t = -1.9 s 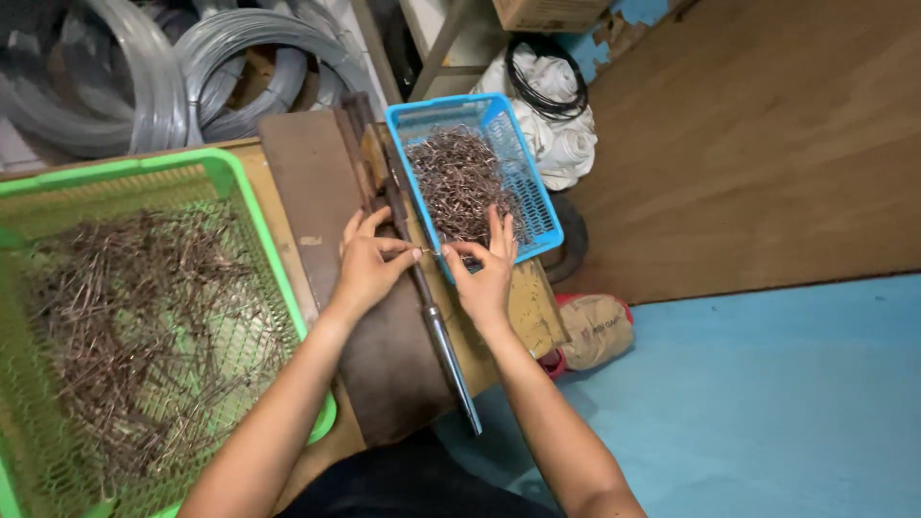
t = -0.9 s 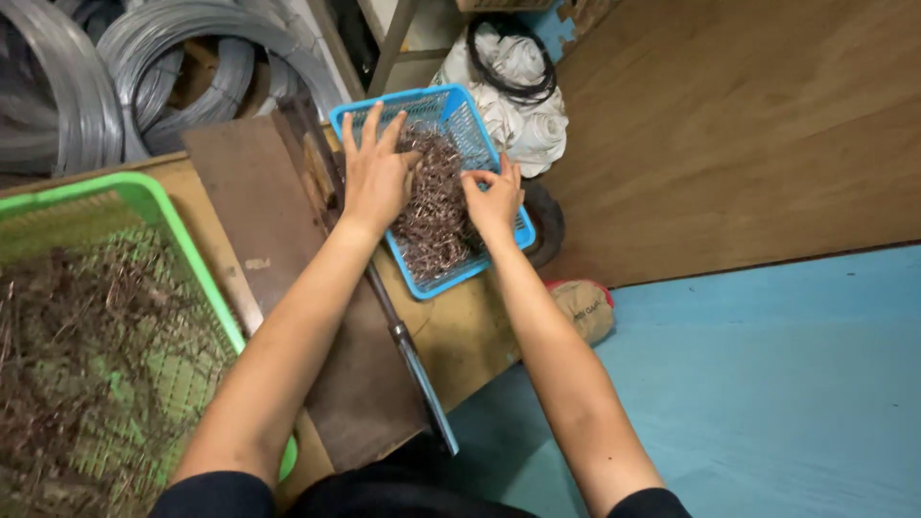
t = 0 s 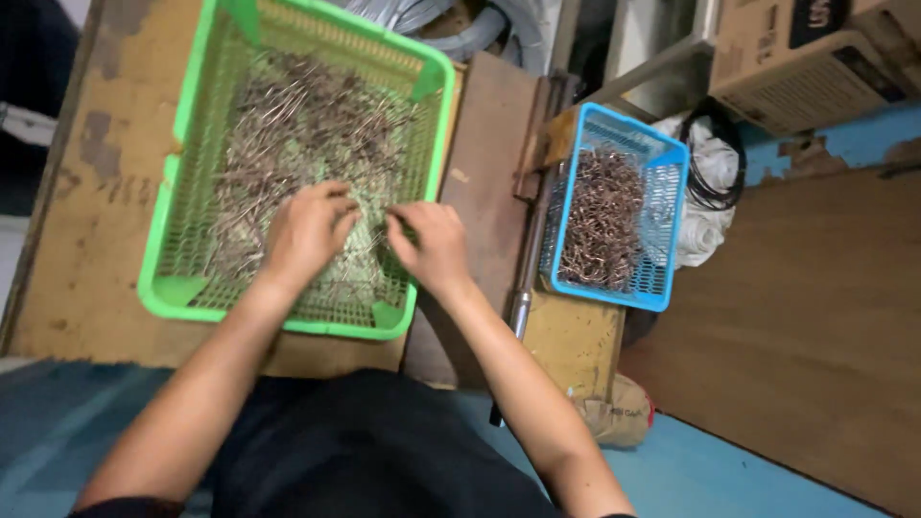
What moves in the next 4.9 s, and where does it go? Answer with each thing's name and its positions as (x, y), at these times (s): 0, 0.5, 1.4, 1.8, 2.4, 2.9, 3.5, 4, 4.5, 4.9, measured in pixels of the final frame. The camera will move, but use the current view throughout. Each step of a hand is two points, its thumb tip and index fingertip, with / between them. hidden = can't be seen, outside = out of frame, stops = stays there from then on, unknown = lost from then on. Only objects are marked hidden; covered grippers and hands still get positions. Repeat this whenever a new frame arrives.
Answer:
steel lever handle of bending press: (524, 295) (524, 295) (524, 295) (524, 295) (524, 295) (520, 299) (519, 304) (552, 310) stops
thin copper wire pins: hidden hidden (366, 208) (365, 209) (362, 207) (449, 186) (529, 175) (515, 168) (519, 162) (522, 161)
left hand: (353, 219)/(354, 210) (325, 233)/(326, 217) (349, 217)/(353, 205) (351, 216)/(353, 204) (350, 208)/(353, 199) (426, 185)/(426, 180) (512, 169)/(513, 165) (498, 164)/(501, 158) (501, 160)/(504, 153) (512, 158)/(513, 147)
right hand: (387, 221)/(387, 212) (361, 238)/(360, 239) (379, 204)/(383, 202) (380, 206)/(380, 206) (378, 209)/(382, 199) (522, 277)/(538, 274) (515, 297)/(528, 302) (552, 295)/(567, 301) stops

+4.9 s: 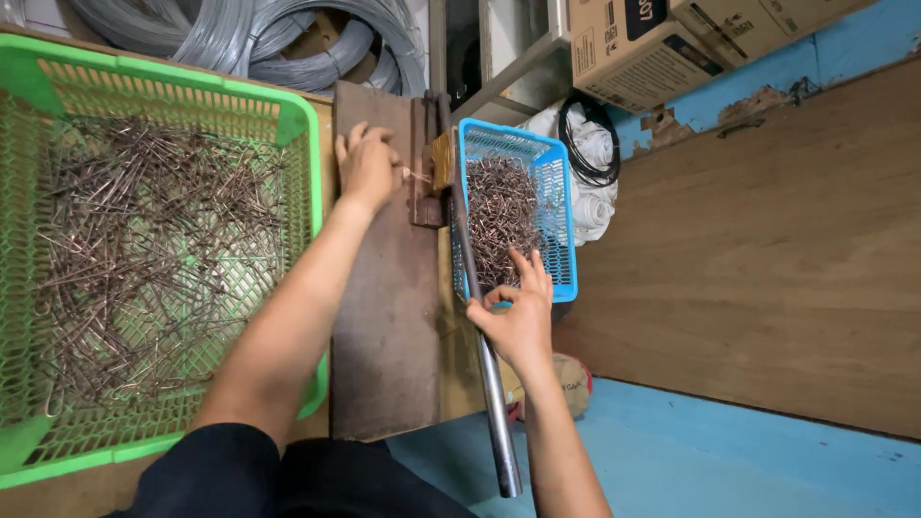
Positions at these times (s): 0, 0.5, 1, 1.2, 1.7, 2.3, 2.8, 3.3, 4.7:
steel lever handle of bending press: (476, 319) (472, 320) (454, 316) (453, 315) (452, 317) (453, 302) (450, 294) (449, 285) (457, 300)
thin copper wire pins: (416, 176) (437, 187) (444, 185) (446, 183) (448, 184) (450, 181) (444, 174) (442, 172) (447, 181)
left hand: (405, 175)/(403, 164) (427, 188)/(429, 182) (431, 184)/(431, 182) (431, 182)/(430, 181) (430, 182)/(432, 177) (433, 182)/(437, 177) (435, 173)/(438, 173) (436, 174)/(439, 169) (438, 181)/(437, 177)
right hand: (470, 310)/(487, 312) (466, 310)/(480, 314) (448, 309)/(460, 314) (446, 308)/(457, 315) (461, 284)/(418, 324) (460, 279)/(443, 332) (454, 277)/(437, 331) (450, 276)/(433, 328) (444, 303)/(457, 314)

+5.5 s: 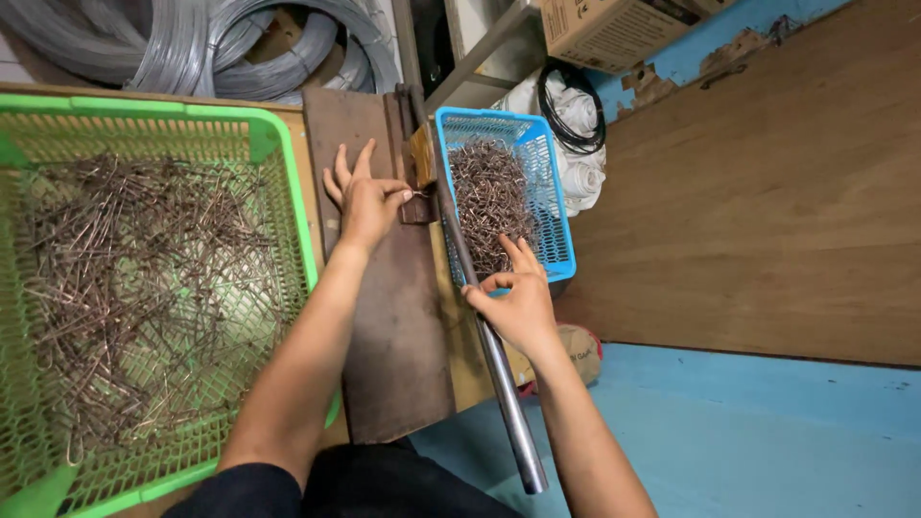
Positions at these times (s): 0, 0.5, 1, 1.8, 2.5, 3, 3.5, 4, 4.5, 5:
steel lever handle of bending press: (481, 314) (451, 314) (438, 306) stops
thin copper wire pins: (419, 193) (414, 216) (415, 218) (450, 220) hidden hidden hidden hidden hidden hidden
thin copper wire pins: hidden hidden hidden hidden hidden hidden hidden hidden (196, 319) (250, 298)
left hand: (410, 195)/(409, 190) (404, 221)/(402, 215) (405, 223)/(402, 217) (442, 223)/(437, 220) (495, 190)/(488, 186) (326, 278)/(321, 277) (214, 356)/(203, 340) (196, 336)/(196, 336) (183, 319)/(177, 307) (239, 320)/(225, 302)
right hand: (467, 294)/(476, 296) (444, 307)/(452, 306) (443, 263)/(451, 262) (461, 219)/(467, 219) (516, 193)/(518, 188) (362, 246)/(359, 236) (246, 336)/(250, 330) (245, 346)/(246, 330) (215, 348)/(210, 331) (267, 266)/(270, 262)

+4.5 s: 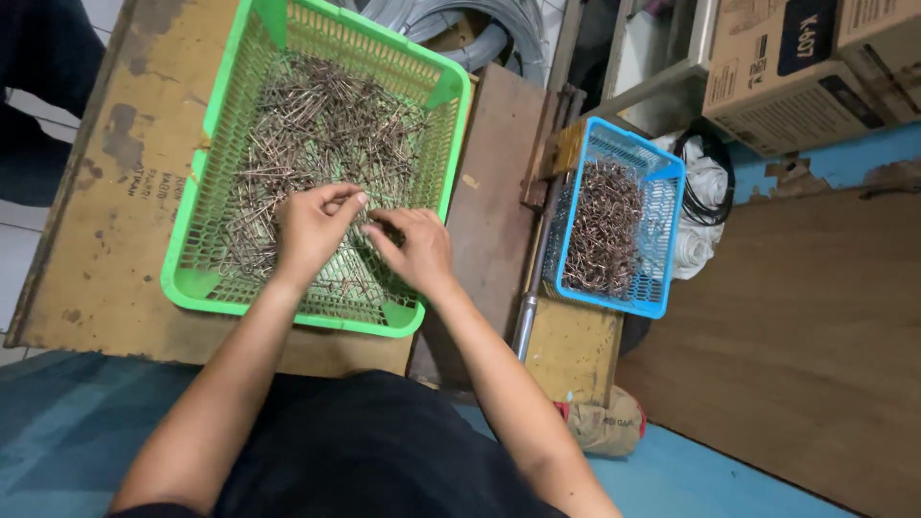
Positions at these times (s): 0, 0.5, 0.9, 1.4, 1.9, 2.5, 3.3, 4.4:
steel lever handle of bending press: (528, 298) (528, 298) (528, 298) (528, 298) (532, 304) (546, 313) (578, 308) (553, 308)
thin copper wire pins: (366, 206) (411, 209) (428, 205) (455, 211) (515, 184) (539, 175) (539, 168) (564, 179)
left hand: (359, 200)/(357, 190) (402, 219)/(398, 201) (407, 211)/(414, 202) (439, 214)/(443, 210) (494, 182)/(493, 177) (524, 171)/(525, 169) (529, 165)/(530, 159) (555, 177)/(554, 177)
right hand: (370, 233)/(372, 219) (432, 191)/(433, 191) (448, 204)/(453, 192) (475, 210)/(471, 211) (536, 278)/(549, 288) (542, 302)/(556, 318) (574, 287)/(588, 297) (551, 294)/(562, 301)

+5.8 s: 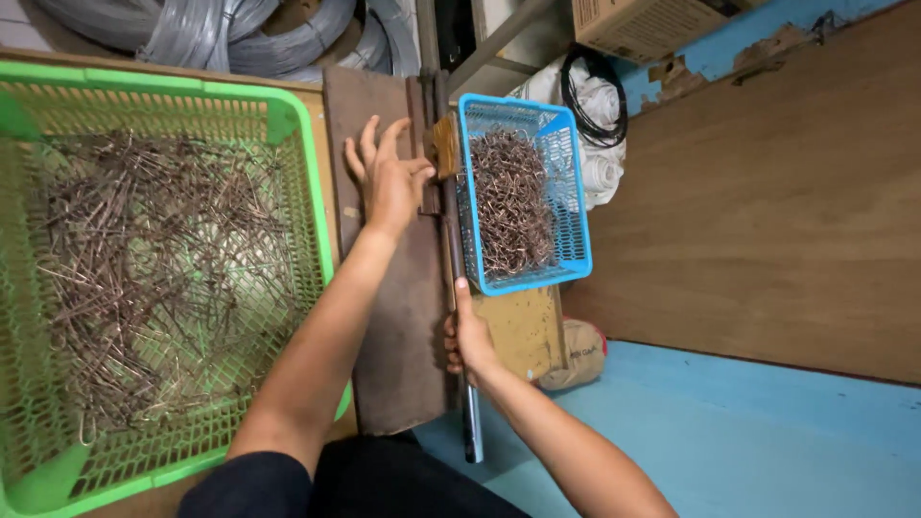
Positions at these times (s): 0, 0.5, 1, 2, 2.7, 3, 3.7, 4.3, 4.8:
steel lever handle of bending press: (460, 302) (457, 300) (456, 291) (459, 306) (511, 321) (519, 322) (460, 318) (448, 304) (448, 304)
thin copper wire pins: (442, 173) (441, 171) (442, 172) (443, 174) (444, 183) (443, 203) (439, 187) (495, 239) hidden
left hand: (435, 171)/(432, 167) (432, 172)/(433, 168) (435, 167)/(434, 158) (436, 174)/(436, 171) (438, 185)/(437, 181) (431, 203)/(430, 199) (422, 193)/(412, 187) (483, 243)/(483, 234) (555, 148)/(555, 124)
right hand: (463, 281)/(453, 334) (458, 283)/(449, 334) (447, 273)/(432, 325) (456, 297)/(460, 306) (498, 300)/(512, 305) (504, 297)/(514, 300) (453, 310)/(465, 312) (506, 242)/(512, 241) (556, 164)/(560, 171)

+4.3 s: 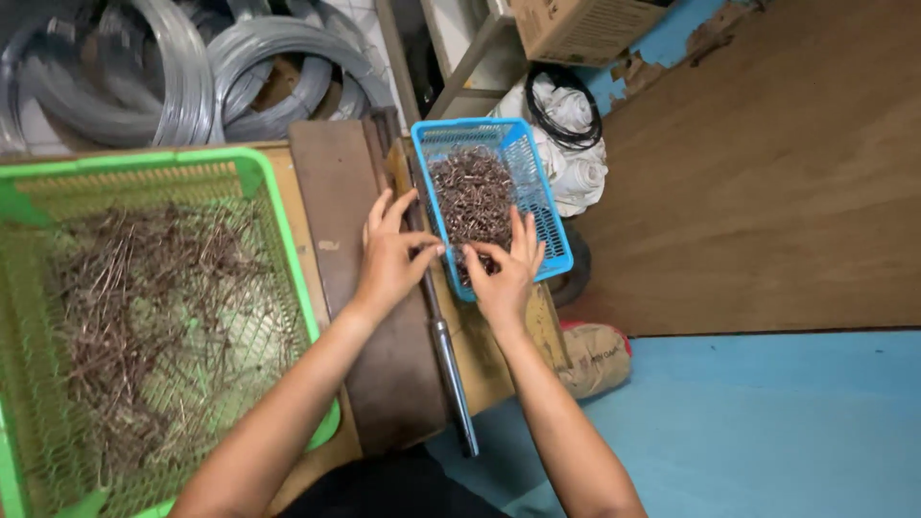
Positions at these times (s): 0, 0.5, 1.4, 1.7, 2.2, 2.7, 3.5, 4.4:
thin copper wire pins: hidden hidden hidden hidden hidden (232, 340) (306, 294) (364, 207)
left hand: (441, 252)/(440, 244) (497, 153)/(493, 132) (219, 361)/(214, 342) (202, 380)/(202, 371) (200, 364)/(202, 363) (218, 340)/(216, 329) (276, 316)/(275, 306) (344, 216)/(341, 210)
right hand: (463, 248)/(469, 246) (510, 170)/(518, 176) (237, 347)/(232, 334) (236, 363)/(236, 349) (227, 340)/(236, 332) (232, 354)/(235, 341) (339, 282)/(337, 273) (428, 306)/(445, 313)

